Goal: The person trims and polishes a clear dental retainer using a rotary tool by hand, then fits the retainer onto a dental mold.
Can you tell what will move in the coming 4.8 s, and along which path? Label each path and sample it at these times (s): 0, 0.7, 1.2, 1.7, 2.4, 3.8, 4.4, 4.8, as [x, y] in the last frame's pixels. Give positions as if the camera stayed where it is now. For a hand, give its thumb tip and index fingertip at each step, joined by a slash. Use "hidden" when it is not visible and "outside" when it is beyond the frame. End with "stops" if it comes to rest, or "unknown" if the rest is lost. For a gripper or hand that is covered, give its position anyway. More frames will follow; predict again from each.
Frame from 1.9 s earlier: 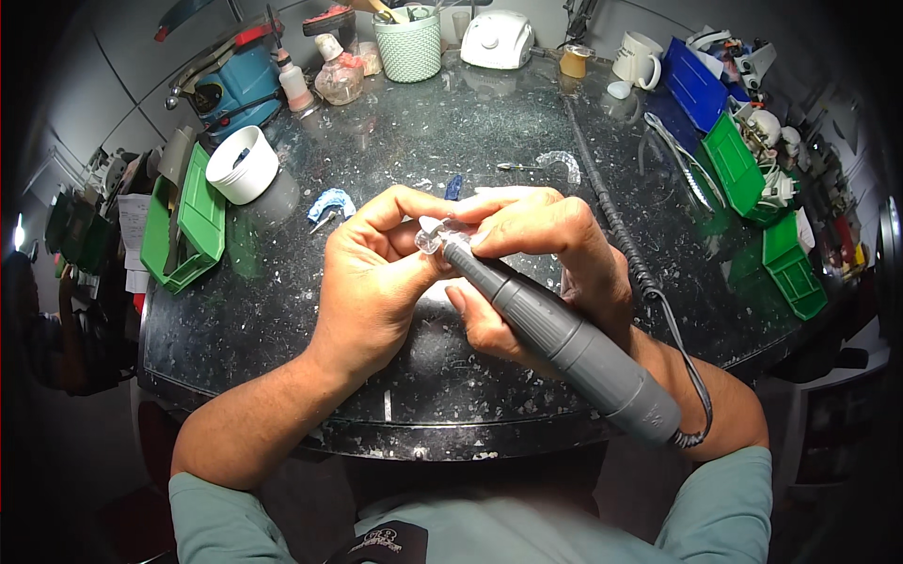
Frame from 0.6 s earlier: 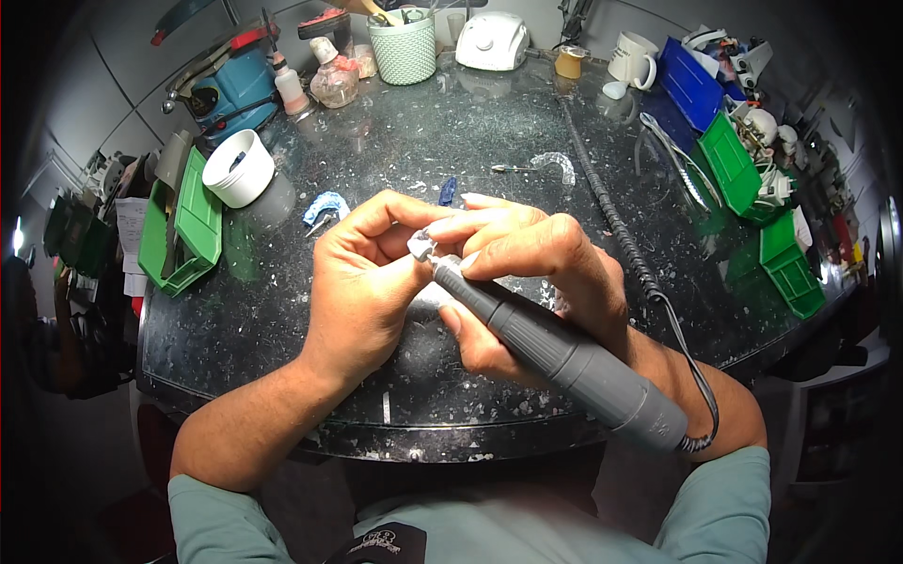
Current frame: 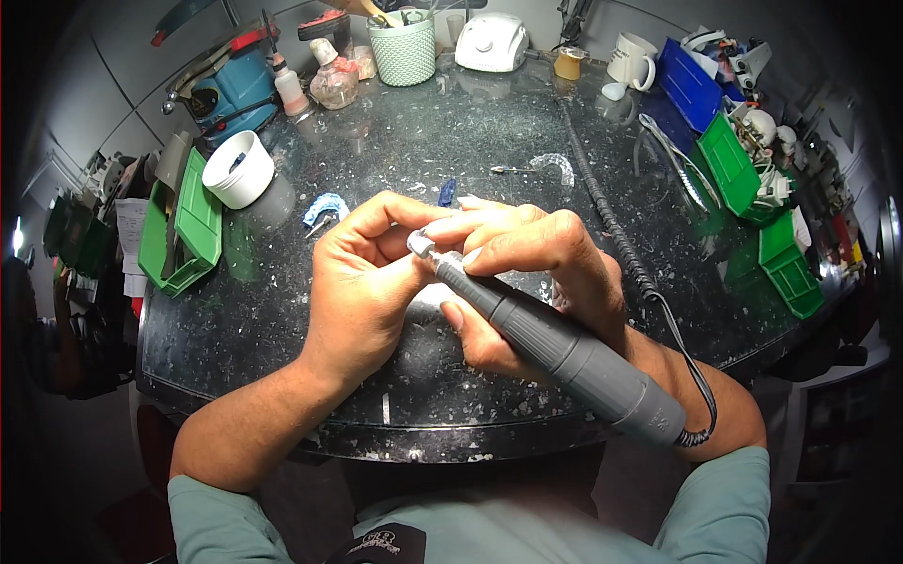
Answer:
gray corded rotary tool: [562, 351] [560, 353] [554, 358] [550, 363] [620, 295] [607, 288] [595, 308] [604, 308]
clear dental retainer: [426, 245] [422, 248] [422, 248] [424, 246] [421, 229] [463, 199] stops
left hand: [446, 248]/[443, 223] [445, 254]/[443, 226] [449, 250]/[448, 228] [451, 253]/[450, 219] [453, 245]/[447, 200] [435, 223]/[446, 170] [435, 231]/[440, 187] [438, 235]/[446, 180]
right hand: [444, 310]/[472, 258] [444, 319]/[465, 263] [447, 320]/[462, 273] [449, 307]/[460, 272] [502, 234]/[520, 157] [518, 242]/[508, 171] [497, 254]/[509, 213] [500, 263]/[513, 217]

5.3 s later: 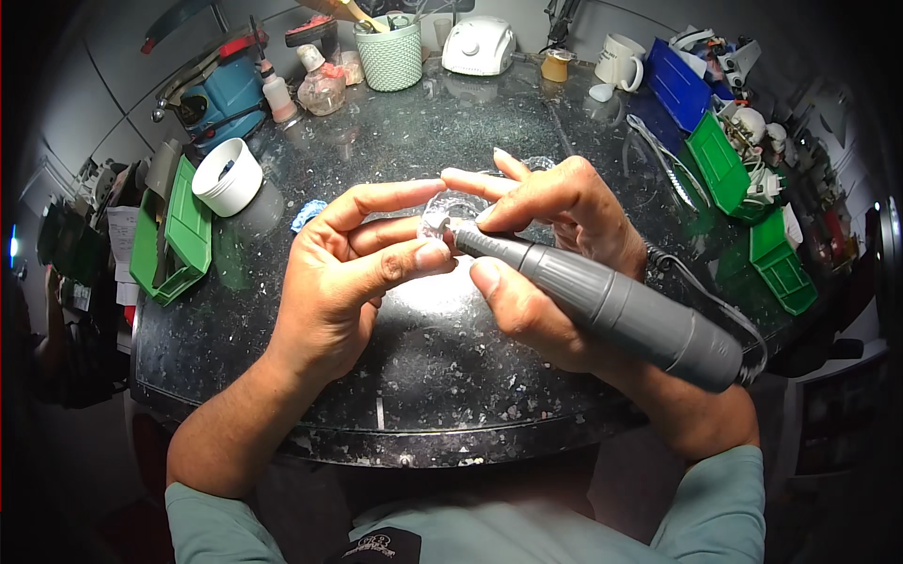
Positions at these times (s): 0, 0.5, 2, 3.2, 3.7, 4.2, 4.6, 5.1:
gray corded rotary tool: [600, 299] [589, 319] [581, 315] [581, 313] [583, 318] [576, 329] stops
right hand: [490, 267]/[498, 220] [474, 269]/[496, 226] [467, 270]/[490, 215] [469, 271]/[483, 220] [468, 264]/[485, 215] [469, 281]/[477, 237] [472, 271]/[491, 219] [474, 267]/[497, 220]

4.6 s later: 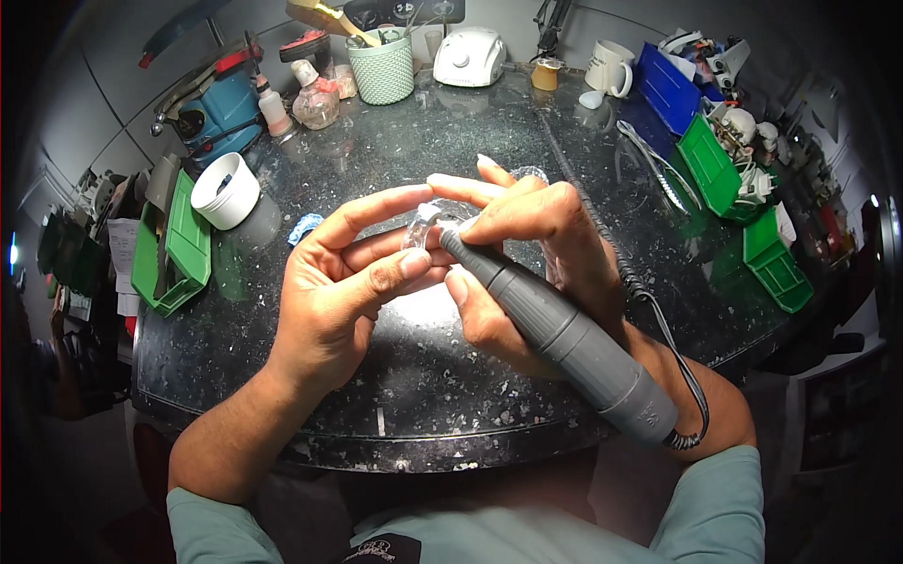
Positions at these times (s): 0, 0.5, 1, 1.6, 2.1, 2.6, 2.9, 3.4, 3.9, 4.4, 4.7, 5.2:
gray corded rotary tool: [560, 334] [559, 336] [559, 335] [564, 333] [568, 337] [601, 271] [593, 283] [581, 307] [555, 322] [552, 324] stops
clear dental retainer: [433, 217] [429, 219] [429, 218] [429, 218] [433, 221] [436, 224] [436, 237] [430, 216] [433, 210] stops
right hand: [460, 280]/[474, 231] [461, 277]/[479, 231] [458, 273]/[482, 235] [459, 275]/[482, 232] [463, 271]/[491, 230] [477, 218]/[486, 178] [474, 224]/[480, 183] [492, 243]/[463, 185] [461, 264]/[478, 220] [453, 272]/[472, 225] [456, 278]/[469, 232] [458, 277]/[469, 233]

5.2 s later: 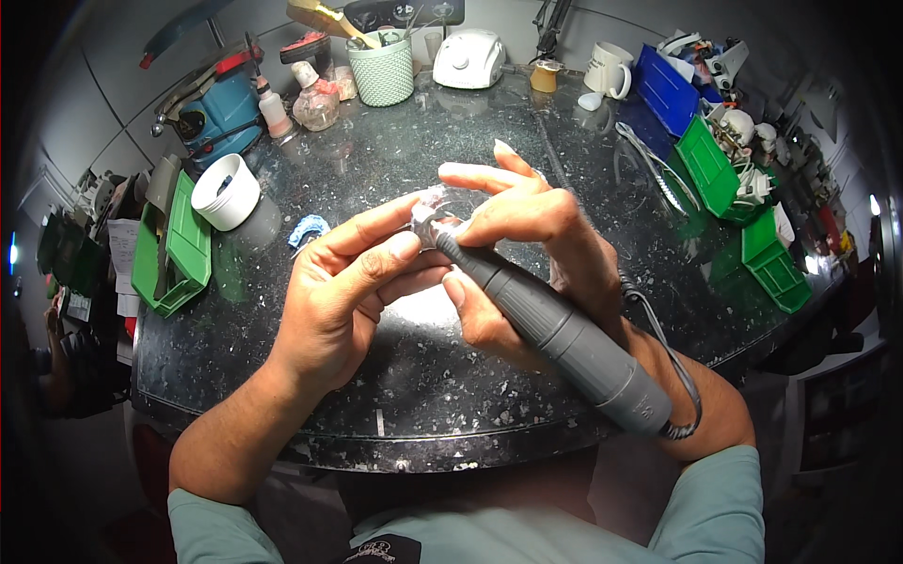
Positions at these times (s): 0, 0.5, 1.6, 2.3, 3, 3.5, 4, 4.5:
gray corded rotary tool: [555, 330] [555, 333] [556, 328] [560, 330] [564, 333] [615, 264] [584, 290] [585, 302]
clear dental retainer: [433, 210] [436, 210] [434, 217] [433, 217] [433, 217] [437, 208] [440, 256] [433, 232]
left hand: [398, 240]/[418, 195] [399, 242]/[421, 192] [406, 251]/[422, 206] [408, 254]/[423, 203] [414, 263]/[430, 207] [414, 253]/[429, 205] [407, 249]/[439, 233] [393, 237]/[420, 205]
right hand: [459, 278]/[470, 234] [458, 281]/[469, 240] [463, 261]/[485, 213] [463, 266]/[493, 216] [466, 267]/[496, 219] [511, 182]/[545, 125] [475, 223]/[478, 178] [493, 243]/[467, 195]

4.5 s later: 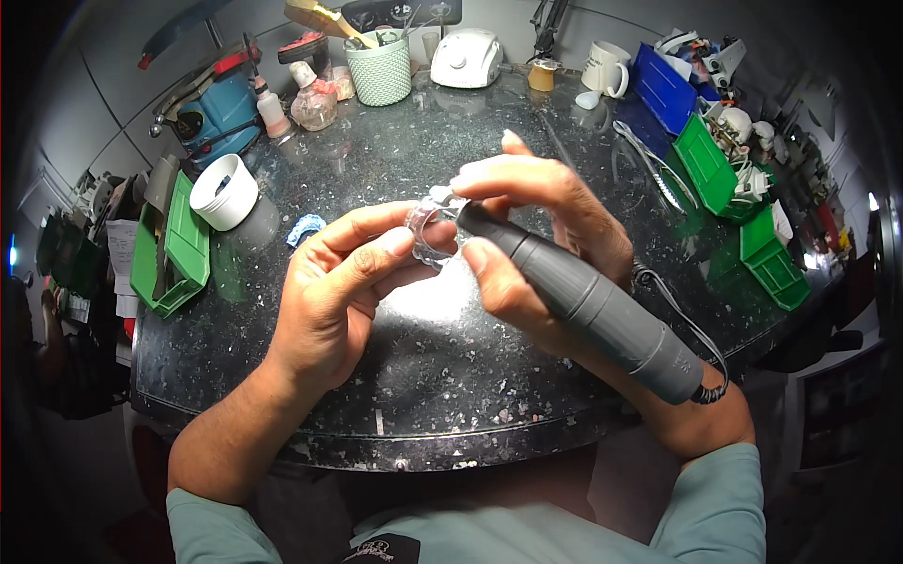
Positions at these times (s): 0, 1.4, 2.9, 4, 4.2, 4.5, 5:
gray corded rotary tool: [583, 299] [571, 309] [580, 318] [590, 318] [595, 317] [589, 307] [580, 311]
left hand: [390, 235]/[417, 204] [402, 252]/[420, 206] [409, 261]/[418, 208] [404, 263]/[408, 205] [400, 259]/[406, 202] [405, 250]/[416, 200] [411, 260]/[424, 210]
right hand: [490, 240]/[463, 192] [464, 253]/[485, 206] [464, 260]/[484, 212] [478, 262]/[491, 215] [482, 263]/[490, 220] [487, 241]/[511, 195] [468, 245]/[491, 201]

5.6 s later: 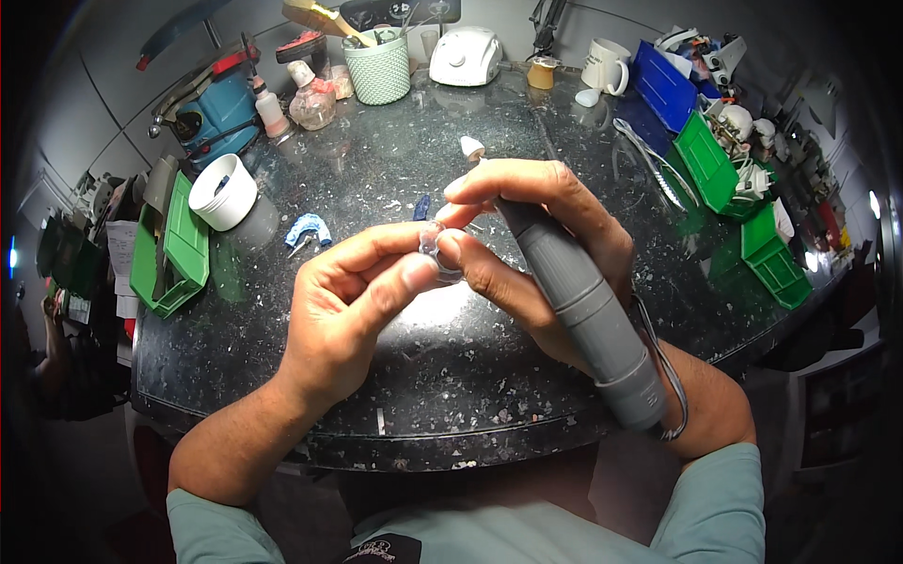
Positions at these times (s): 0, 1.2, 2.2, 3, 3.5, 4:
gray corded rotary tool: [581, 303] [594, 324] [591, 213] [583, 282] [603, 198] [601, 215]
clear dental retainer: [437, 251] [424, 242] [435, 218] [423, 221] [411, 213] [414, 220]
blue dental mold: [308, 228] hidden [398, 260] stops
left hand: [418, 270]/[439, 230] [411, 270]/[420, 222] [394, 252]/[404, 196] [392, 246]/[388, 213] [374, 239]/[383, 202] [378, 241]/[387, 210]
right hand: [461, 240]/[468, 182] [477, 294]/[481, 248] [462, 221]/[460, 173] [462, 231]/[469, 159] [503, 180]/[490, 176] [480, 211]/[477, 201]

